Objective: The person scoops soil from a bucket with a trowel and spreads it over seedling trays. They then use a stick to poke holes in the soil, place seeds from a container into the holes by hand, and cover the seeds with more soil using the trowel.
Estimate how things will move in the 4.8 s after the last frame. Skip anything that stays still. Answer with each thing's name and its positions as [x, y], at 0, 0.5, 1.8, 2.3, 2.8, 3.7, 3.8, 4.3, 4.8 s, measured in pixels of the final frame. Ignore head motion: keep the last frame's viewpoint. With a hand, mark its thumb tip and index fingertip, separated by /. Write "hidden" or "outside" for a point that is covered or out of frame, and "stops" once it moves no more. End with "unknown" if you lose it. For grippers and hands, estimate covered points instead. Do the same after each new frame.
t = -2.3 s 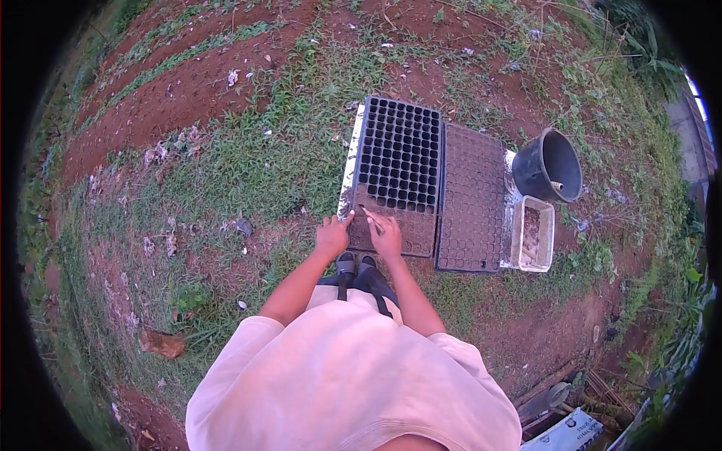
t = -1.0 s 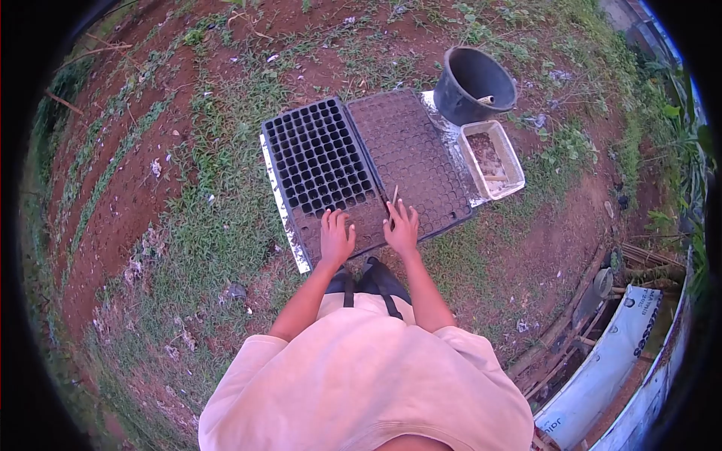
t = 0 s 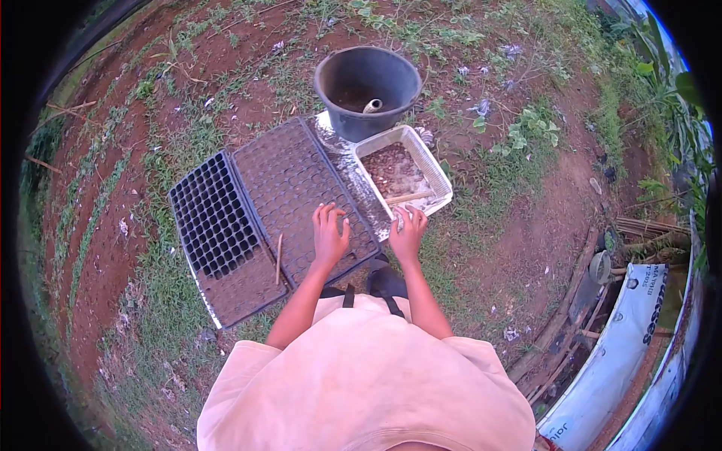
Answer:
left hand: [345, 222]/[341, 214] [385, 199]/[376, 183] [386, 201]/[378, 183] [386, 203]/[378, 185] [387, 203]/[379, 185] [388, 196]/[381, 179] [382, 195]/[376, 178] [321, 237]/[316, 222] [221, 302]/[212, 292]
right hand: [396, 221]/[398, 209] [415, 190]/[413, 186] [397, 179]/[393, 166] [392, 180]/[389, 166] [395, 181]/[393, 172] [412, 182]/[415, 166] [410, 183]/[413, 166] [354, 201]/[355, 188] [243, 275]/[240, 270]

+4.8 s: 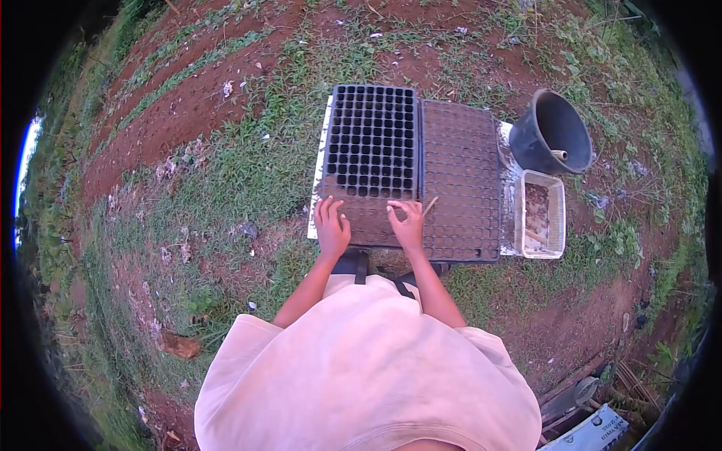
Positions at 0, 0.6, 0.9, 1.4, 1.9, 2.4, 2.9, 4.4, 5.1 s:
thin wooden stick: [426, 211] [426, 211] [426, 211] [426, 211] [426, 211] [422, 216] [427, 210] [344, 209] [345, 206]
left hand: [343, 217]/[342, 203] [325, 228]/[323, 209] [323, 229]/[323, 210] [321, 228]/[324, 209] [321, 228]/[322, 209] [363, 229]/[365, 212] [388, 232]/[390, 211] [320, 225]/[322, 211] [319, 223]/[324, 213]
right hand: [390, 208]/[392, 203] [336, 202]/[335, 198] [337, 206]/[334, 197] [337, 214]/[332, 198] [338, 215]/[337, 199] [410, 224]/[416, 224] [426, 223]/[430, 224] [358, 213]/[357, 211] [359, 210]/[358, 208]

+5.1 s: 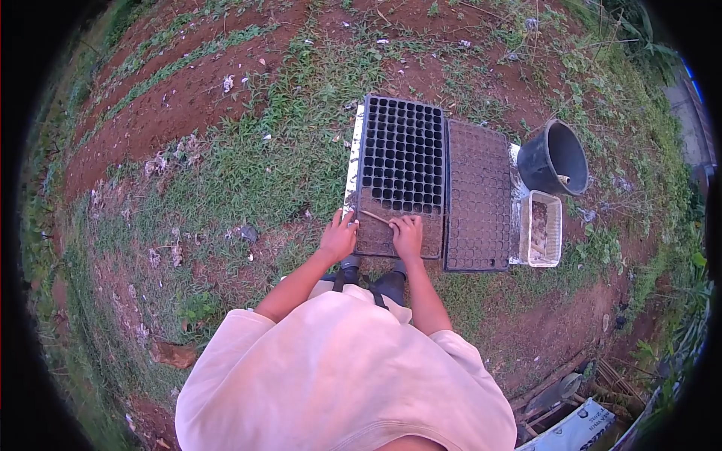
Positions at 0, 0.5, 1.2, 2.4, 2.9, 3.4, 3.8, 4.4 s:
left hand: [353, 235]/[356, 224] [350, 237]/[355, 224] [357, 230]/[359, 209] stops
right hand: [394, 224]/[393, 222] [397, 225]/[398, 223] [388, 216]/[389, 212] [381, 214]/[382, 210] [384, 210]/[386, 206] [375, 210]/[376, 205] stops

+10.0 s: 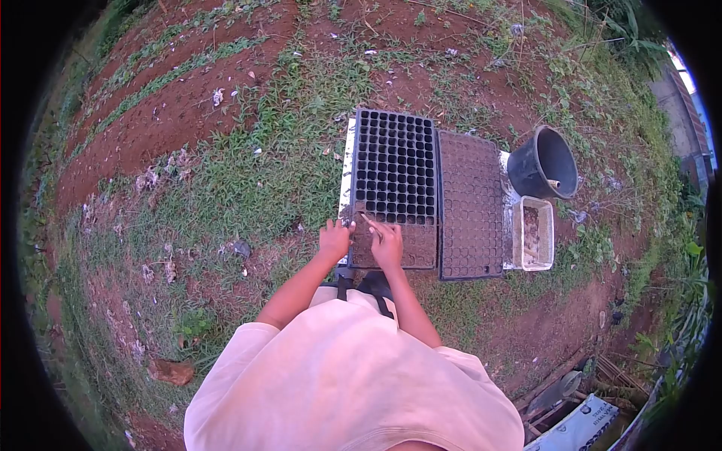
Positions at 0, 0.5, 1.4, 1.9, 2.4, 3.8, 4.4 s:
thin wooden stick: [372, 227] [375, 225] [407, 228] stops
left hand: [350, 244]/[354, 225] [351, 243]/[354, 224] [354, 239]/[356, 219] [397, 239]/[394, 233] [470, 241]/[470, 237] [523, 235]/[523, 225] [521, 236]/[522, 225]
right hand: [372, 229]/[372, 222] [373, 227]/[371, 220] [403, 238]/[406, 226] [434, 256]/[440, 248] [505, 258]/[509, 251] [536, 240]/[536, 238] [538, 235]/[536, 238]

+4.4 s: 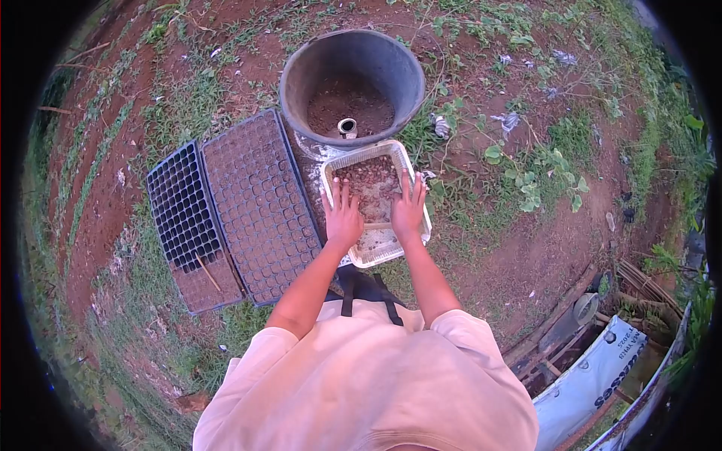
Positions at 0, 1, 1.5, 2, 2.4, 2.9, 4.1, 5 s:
thin wooden stick: [208, 273] [208, 273] [208, 273] [208, 273] [208, 273] [208, 273] [204, 267] [188, 280]
left hand: [357, 214]/[354, 196] [265, 253]/[253, 240] [202, 298]/[190, 290] [189, 298]/[176, 287] [187, 292]/[177, 279] [184, 293]/[178, 279] [194, 292]/[186, 283] [189, 294]/[178, 282]
right hand: [396, 197]/[399, 199] [301, 224]/[302, 208] [207, 272]/[204, 268] [187, 281]/[185, 277] [184, 277]/[181, 274] [178, 273]/[175, 269] [205, 274]/[201, 268] [192, 283]/[187, 280]

